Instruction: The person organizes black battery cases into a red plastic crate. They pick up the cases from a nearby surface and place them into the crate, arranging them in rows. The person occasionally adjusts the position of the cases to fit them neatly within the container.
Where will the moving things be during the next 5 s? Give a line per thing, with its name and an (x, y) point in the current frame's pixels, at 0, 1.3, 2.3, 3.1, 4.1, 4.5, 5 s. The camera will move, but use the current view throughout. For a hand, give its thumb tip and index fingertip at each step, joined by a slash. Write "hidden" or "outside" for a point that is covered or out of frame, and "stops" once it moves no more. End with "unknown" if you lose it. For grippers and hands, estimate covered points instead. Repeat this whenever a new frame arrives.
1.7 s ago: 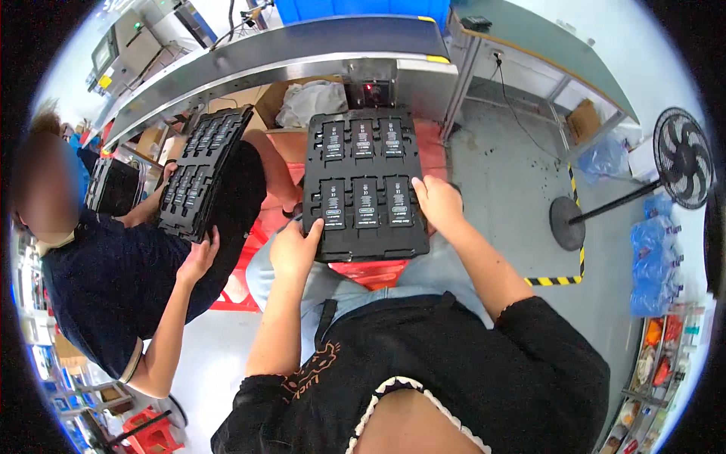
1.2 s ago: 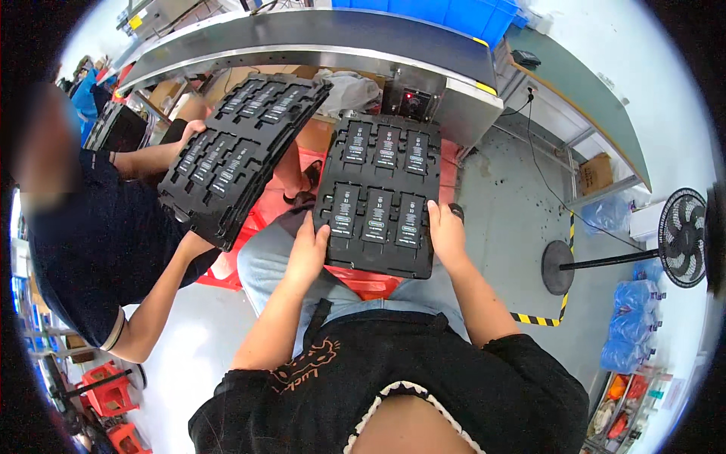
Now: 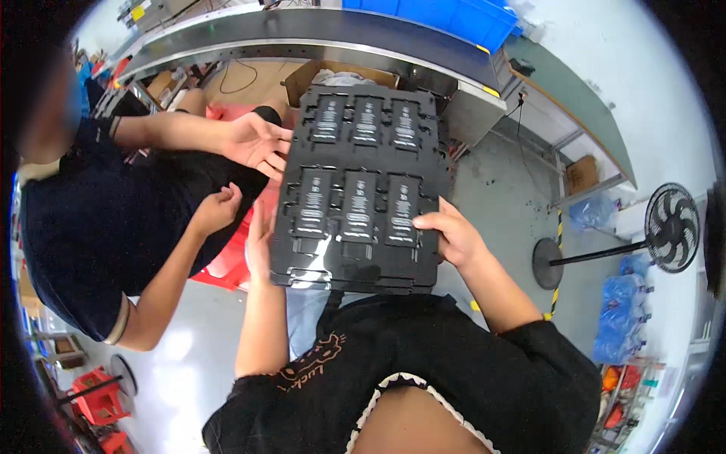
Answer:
black plastic battery trays, filled: (361, 184) (392, 181) (394, 188) (397, 181) (410, 182) (410, 182) hidden
black plastic battery tray: hidden hidden hidden (274, 57) (366, 99) (401, 191) (400, 177)
left hand: (258, 209)/(276, 198) (356, 192)/(346, 169) (351, 190)/(345, 173) (309, 219)/(321, 215) (288, 149)/(306, 139) (339, 261)/(329, 287) (345, 195)/(339, 185)
right hand: (418, 223)/(404, 194) (457, 214)/(462, 218) (453, 213)/(454, 207) (416, 213)/(434, 186) (434, 217)/(446, 193) (423, 197)/(447, 174) (426, 173)/(435, 152)

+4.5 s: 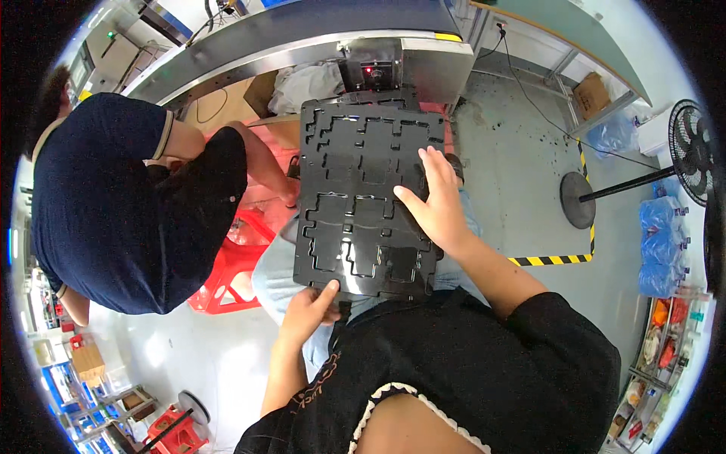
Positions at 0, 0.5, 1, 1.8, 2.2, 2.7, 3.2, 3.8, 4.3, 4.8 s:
black plastic battery tray: (369, 195) (367, 175) (369, 179) (372, 188) (378, 190) (375, 181) (382, 184) (375, 173) stops
black phone battery: hidden hidden hidden hidden (171, 63) (171, 63) (171, 63) (171, 63) (171, 63) outside
left hand: (331, 281)/(333, 304) (318, 212)/(313, 199) (321, 215)/(311, 206) (329, 218)/(327, 202) (338, 231)/(335, 215) (337, 227)/(328, 211) (366, 189)/(345, 151) (387, 188)/(378, 157) (390, 204)/(381, 170) (297, 124)/(303, 100)
right hand: (399, 190)/(421, 154) (400, 157)/(405, 128) (403, 159)/(412, 125) (414, 204)/(410, 183) (423, 213)/(425, 196) (425, 212)/(429, 196) (406, 149)/(420, 116) (394, 181)/(390, 143) (286, 14)/outside outside

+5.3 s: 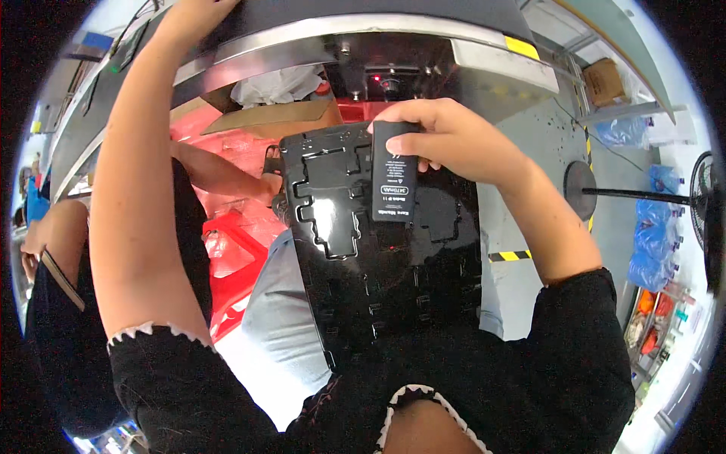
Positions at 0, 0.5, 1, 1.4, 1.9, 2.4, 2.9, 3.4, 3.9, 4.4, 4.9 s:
black phone battery: (394, 171) (380, 206) (376, 219) (382, 214) (376, 174) (381, 187) stops
black phone battery: (147, 26) outside (331, 30) (331, 212) (328, 186) (330, 198) stops
black phone battery: (134, 43) (134, 43) (134, 43) (134, 43) (134, 43) (134, 43) (189, 55) (435, 185) (432, 173) (432, 180) (432, 180)
black phone battery: hidden hidden (149, 21) (149, 21) (149, 21) (211, 48) (276, 86) (331, 125) (357, 327) (352, 316) (356, 317)
black phone battery: hidden hidden hidden (65, 117) (65, 117) (65, 117) (65, 117) (65, 117) (65, 117) (65, 117) outside
black phone battery: hidden hidden hidden hidden hidden (122, 46) (122, 46) (122, 46) (122, 46) (122, 46) outside
left hand: outside outside (338, 87)/outside (344, 227)/(344, 160) (373, 231)/(375, 176) outside outside (309, 169)/(304, 49) (357, 338)/(350, 281) (357, 344)/(349, 297) outside
right hand: (392, 154)/(379, 145) (391, 208)/(374, 174) (378, 194)/(367, 158) (398, 266)/(379, 223) (394, 223)/(381, 200) outside outside (429, 172)/(441, 144) (435, 212)/(428, 184) outside outside

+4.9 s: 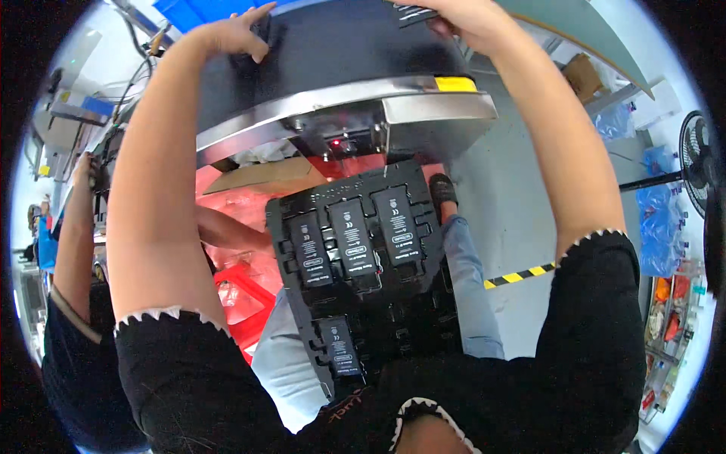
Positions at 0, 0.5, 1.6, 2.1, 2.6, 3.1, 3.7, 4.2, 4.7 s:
black plastic battery tray: (108, 153) (108, 153) (108, 153) (350, 231) (377, 264) (372, 285) stops
black phone battery: (414, 12) (441, 315) (418, 312) hidden hidden hidden hidden hidden hidden
black phone battery: (261, 31) hidden (384, 353) hidden hidden hidden hidden hidden hidden
black phone battery: hidden hidden (108, 227) (108, 227) (108, 227) (108, 227) (321, 21) (356, 220) (353, 243)
black phone battery: hidden hidden (86, 349) (86, 349) (86, 349) (86, 349) (204, 59) (253, 60) (298, 269)
right hand: outside/(418, 16) (451, 322)/(464, 328) (424, 294)/(407, 286) (347, 398)/(323, 382) (400, 264)/(405, 225) (398, 271)/(401, 240) (336, 15)/outside (351, 207)/(331, 188) (363, 231)/(344, 204)

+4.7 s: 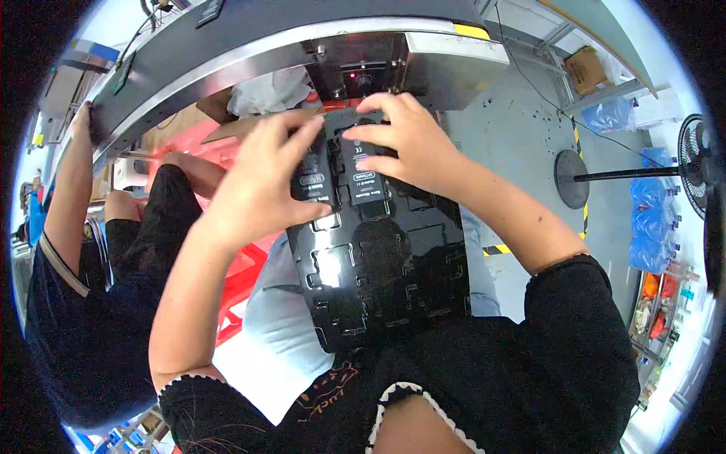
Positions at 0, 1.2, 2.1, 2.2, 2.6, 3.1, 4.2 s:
black phone battery: (210, 11) (210, 11) (407, 156) (407, 154) (410, 150) (412, 158) (412, 158)
black phone battery: (125, 72) (203, 18) (312, 88) (326, 237) (345, 286) (340, 281) (340, 281)
black phone battery: hidden hidden (206, 19) (206, 19) outside outside (449, 207)
black phone battery: hidden hidden hidden hidden (120, 82) (120, 82) (254, 5)
left hand: (307, 205)/(323, 119) (192, 29)/outside (286, 128)/(306, 42) (310, 272)/(335, 190) (348, 315)/(349, 267) (226, 127)/(220, 80) (267, 17)/outside
right hand: (369, 164)/(352, 136) outside (414, 193)/(403, 153) (416, 190)/(404, 151) (418, 180)/(407, 145) outside (462, 200)/(444, 156)

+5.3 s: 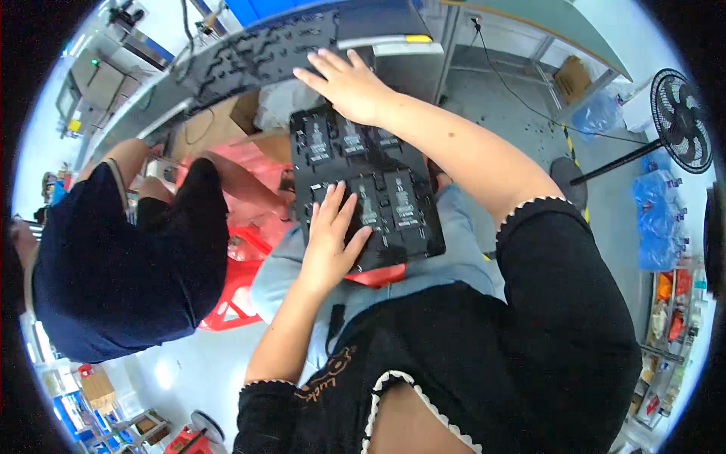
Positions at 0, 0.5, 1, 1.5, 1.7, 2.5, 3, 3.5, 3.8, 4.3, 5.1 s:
black plastic battery tray: (261, 57) (288, 104) (371, 184) (366, 177) (372, 185) stops
black phone battery: hidden (270, 10) (270, 10) (270, 10) (270, 10) outside (335, 66) (360, 129) stops
black phone battery: hidden (205, 42) (205, 42) (205, 42) (205, 42) (287, 14) (326, 15) (319, 82) (317, 136) stops
black phone battery: hidden hidden (162, 74) (162, 74) (162, 74) (162, 74) (162, 74) (162, 74) (162, 74) outside (385, 113)
black phone battery: hidden hidden hidden hidden hidden hidden (226, 37) (226, 37) (226, 37) (226, 37) (315, 21)
left hand: (363, 228)/(352, 191) (261, 137)/(266, 137) (309, 201)/(306, 188) (308, 197)/(310, 182) (318, 206)/(317, 189) (287, 30)/(294, 4) (346, 30)/(329, 8) (326, 123)/(335, 66) (328, 172)/(332, 118) (324, 147)/(324, 103) (317, 33)/(313, 6)
right hand: (341, 93)/(305, 70) (318, 98)/(312, 61) (410, 157)/(423, 137) (407, 142)/(405, 140) (418, 152)/(416, 152) (382, 10)/outside (363, 72)/(355, 63) (377, 143)/(361, 123) (368, 88)/(351, 78) (375, 18)/outside (390, 124)/(384, 107)

